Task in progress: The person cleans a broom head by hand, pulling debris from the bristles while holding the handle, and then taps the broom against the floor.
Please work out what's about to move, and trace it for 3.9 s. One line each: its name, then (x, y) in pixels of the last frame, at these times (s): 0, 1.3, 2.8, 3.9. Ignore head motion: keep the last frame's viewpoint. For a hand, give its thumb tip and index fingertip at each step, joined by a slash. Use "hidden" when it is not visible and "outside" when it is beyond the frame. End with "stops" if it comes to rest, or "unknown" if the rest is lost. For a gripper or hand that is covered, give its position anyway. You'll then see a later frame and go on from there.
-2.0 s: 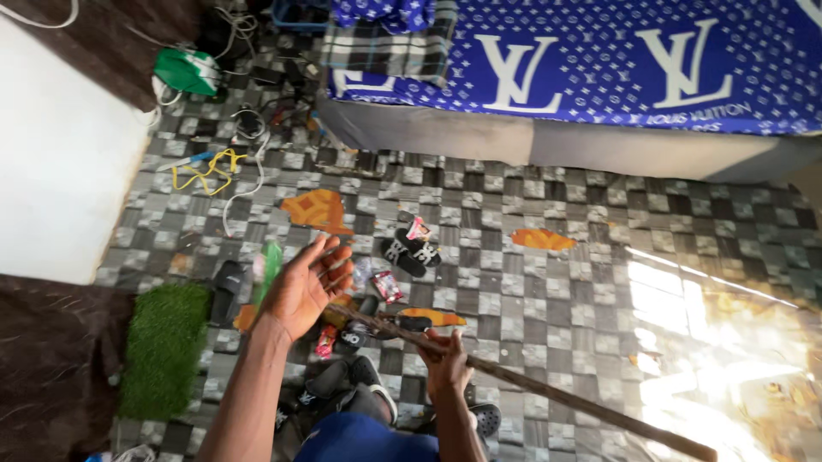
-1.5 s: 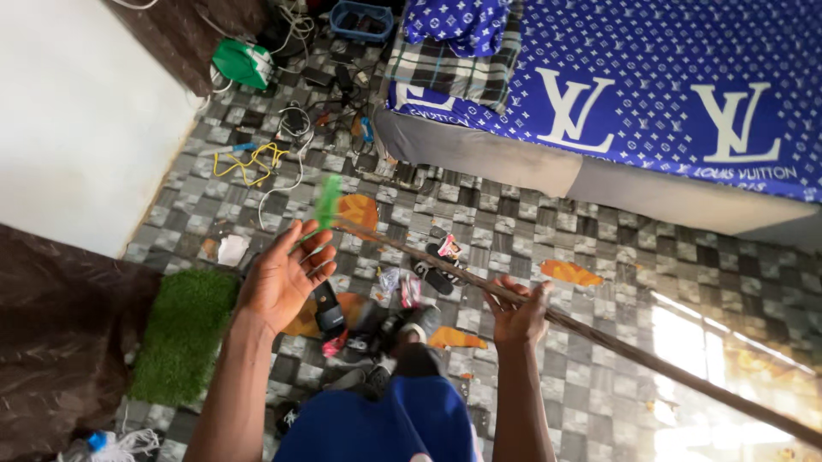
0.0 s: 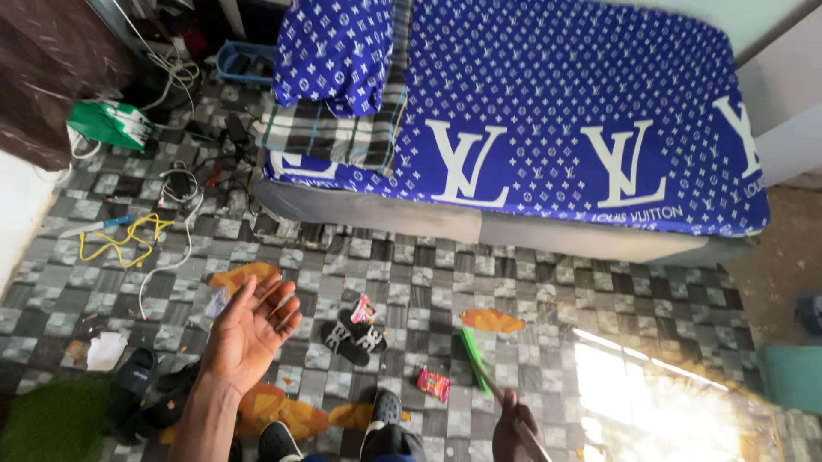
green broom with wooden handle: (503, 402) (342, 337) (453, 235) (348, 238)
red and pink snack packet: (433, 384) (247, 348) (236, 349) (236, 349)
pink and white wrapper: (363, 309) (363, 309) (335, 272) (206, 275)
left hand: (250, 283)/(276, 282) (142, 202)/(173, 208) (214, 159)/(235, 168) (120, 118)/(149, 129)
right hand: (510, 393)/(508, 415) (359, 314)/(344, 322) (455, 210)/(451, 216) (349, 211)/(349, 223)

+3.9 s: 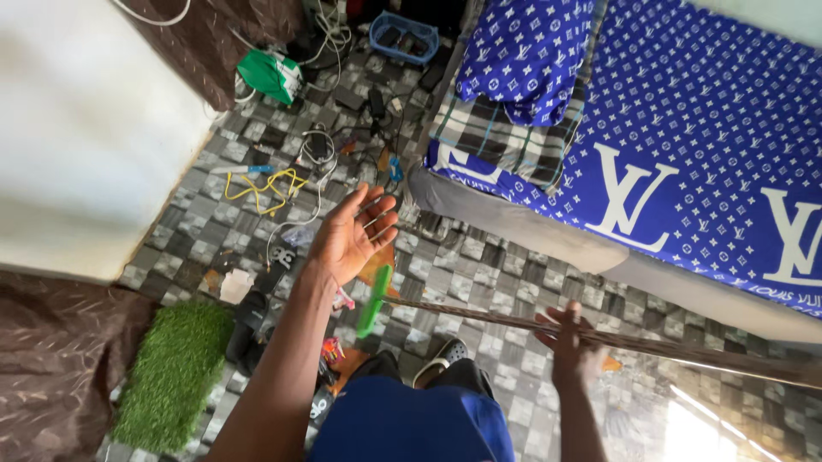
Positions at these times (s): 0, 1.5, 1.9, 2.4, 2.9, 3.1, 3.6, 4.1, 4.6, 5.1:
green broom with wooden handle: (565, 331) (400, 247) (245, 284) (201, 375) (231, 393) (210, 412) (258, 415) (247, 448) outside outside
red and pink snack packet: (333, 349) (333, 349) (333, 349) (289, 438) (275, 452) (290, 460) outside outside outside outside
pink and white wrapper: (343, 299) (263, 423) stops
black slide sandal with white emblem: hidden (299, 341) (236, 401) (244, 420) stops
left hand: (361, 190)/(377, 194) (174, 310)/(199, 297) outside outside outside outside outside outside outside outside
right hand: (573, 303)/(557, 307) (363, 250)/(367, 265) (208, 309)/(231, 315) (187, 431)/(213, 418) (217, 455)/(235, 440) outside outside/(266, 443) outside outside outside

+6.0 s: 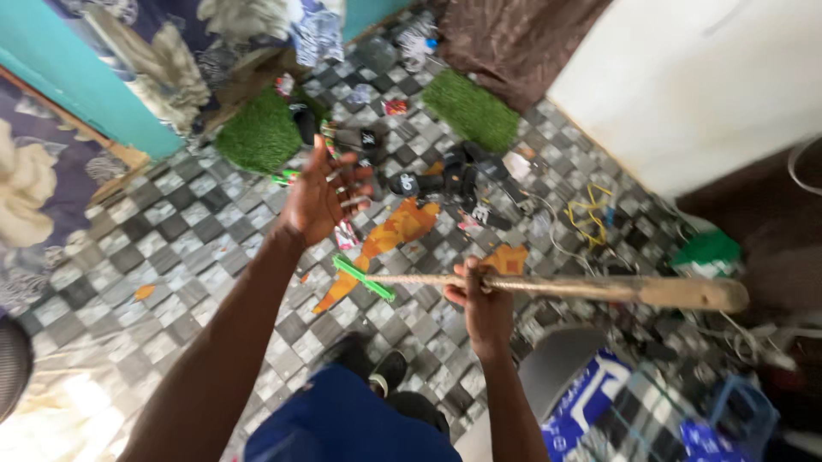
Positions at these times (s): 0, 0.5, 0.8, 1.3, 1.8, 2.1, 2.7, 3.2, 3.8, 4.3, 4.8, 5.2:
green broom with wooden handle: (514, 284) (424, 218) (430, 220) (492, 166) (456, 227) (478, 211) (493, 202) (483, 211) (482, 218) (530, 217) (471, 187) (356, 191)
red and pink snack packet: (345, 235) (345, 235) (348, 230) (431, 228) (432, 217) (434, 234) (434, 238) (425, 239) stops
left hand: (314, 138)/(353, 158) (304, 152)/(330, 164) (299, 144)/(320, 157) (297, 175)/(323, 176) (281, 182)/(310, 180) (287, 171)/(316, 169) (295, 174)/(325, 172) (305, 154)/(335, 155) (308, 151)/(337, 154) (297, 159)/(327, 159) (226, 200)/(264, 192) (167, 216)/(210, 201)
right hand: (472, 264)/(462, 271) (408, 205)/(404, 216) (417, 211)/(418, 221) (466, 159)/(471, 175) (443, 225)/(442, 226) (462, 211)/(467, 216) (468, 202)/(473, 209) (461, 208)/(460, 219) (462, 216)/(465, 230) (514, 222)/(510, 221) (448, 186)/(454, 200) (334, 186)/(337, 198)

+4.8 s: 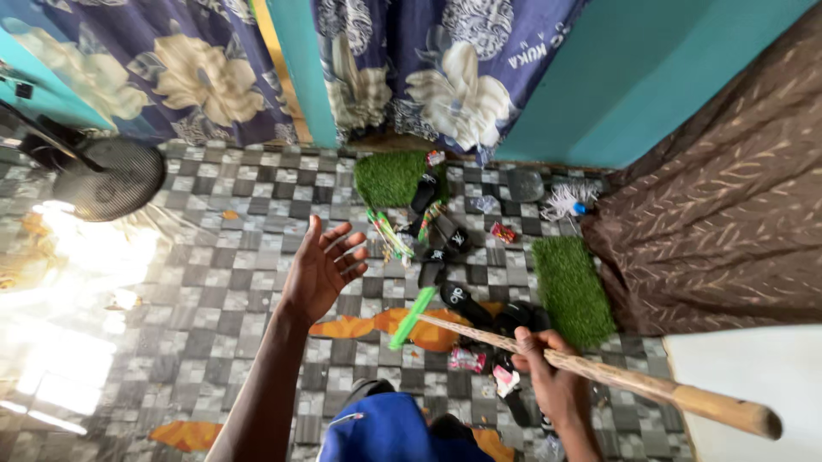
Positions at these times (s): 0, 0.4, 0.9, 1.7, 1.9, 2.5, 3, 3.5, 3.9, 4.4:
green broom with wooden handle: (546, 354) (431, 274) (384, 248) (485, 196) (511, 199) (441, 191) (496, 184) (468, 140) (500, 153) (542, 101)
small red snack wrapper: (503, 232) (503, 232) (503, 232) (545, 202) (570, 192) (579, 203) stops
long green wrapper: (389, 236) (389, 236) (389, 236) (544, 208) (599, 198) (591, 182) stops
green and orange wrapper: (429, 218) (429, 218) (429, 218) (502, 170) (523, 157) (513, 93) stops
black slide sandal with white lettering: (432, 266) (432, 266) (432, 266) (521, 246) (536, 256) (577, 281) stops
black slide sandal with white lettering: (451, 235) (451, 235) (451, 235) (539, 208) (556, 203) (575, 215) stops
left hand: (311, 222)/(348, 231) (261, 207)/(303, 212) (277, 175)/(315, 180) (301, 136)/(331, 140) (289, 128)/(323, 134) (280, 120)/(316, 129) (268, 125)/(305, 134) (309, 75)/(346, 86) (342, 76)/(372, 85) (366, 54)/(394, 64)
right hand: (521, 336)/(520, 351) (414, 257)/(411, 267) (380, 256)/(389, 259) (459, 195)/(478, 197) (470, 195)/(489, 205) (434, 186)/(443, 201) (489, 154)/(501, 174) (470, 116)/(476, 137) (507, 127)/(507, 148) (521, 54)/(526, 84)

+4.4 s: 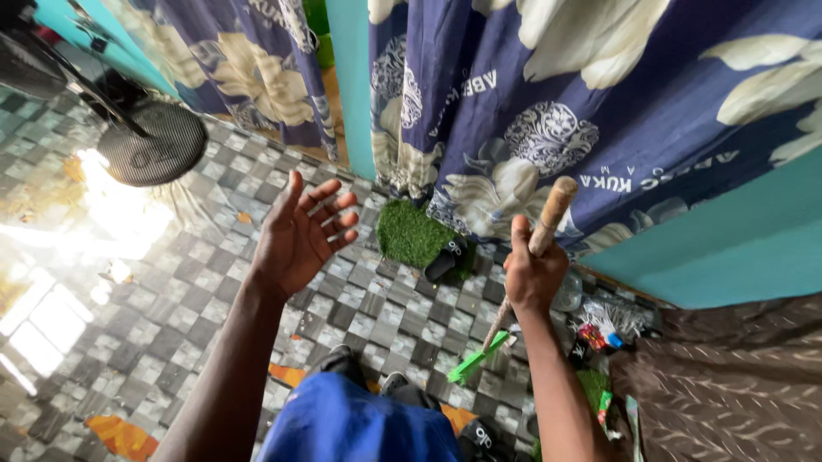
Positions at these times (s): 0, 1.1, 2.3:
green broom with wooden handle: (520, 282) (525, 297) (447, 292)
right hand: (517, 214)/(511, 250) (530, 244)/(527, 279) (472, 270)/(468, 295)

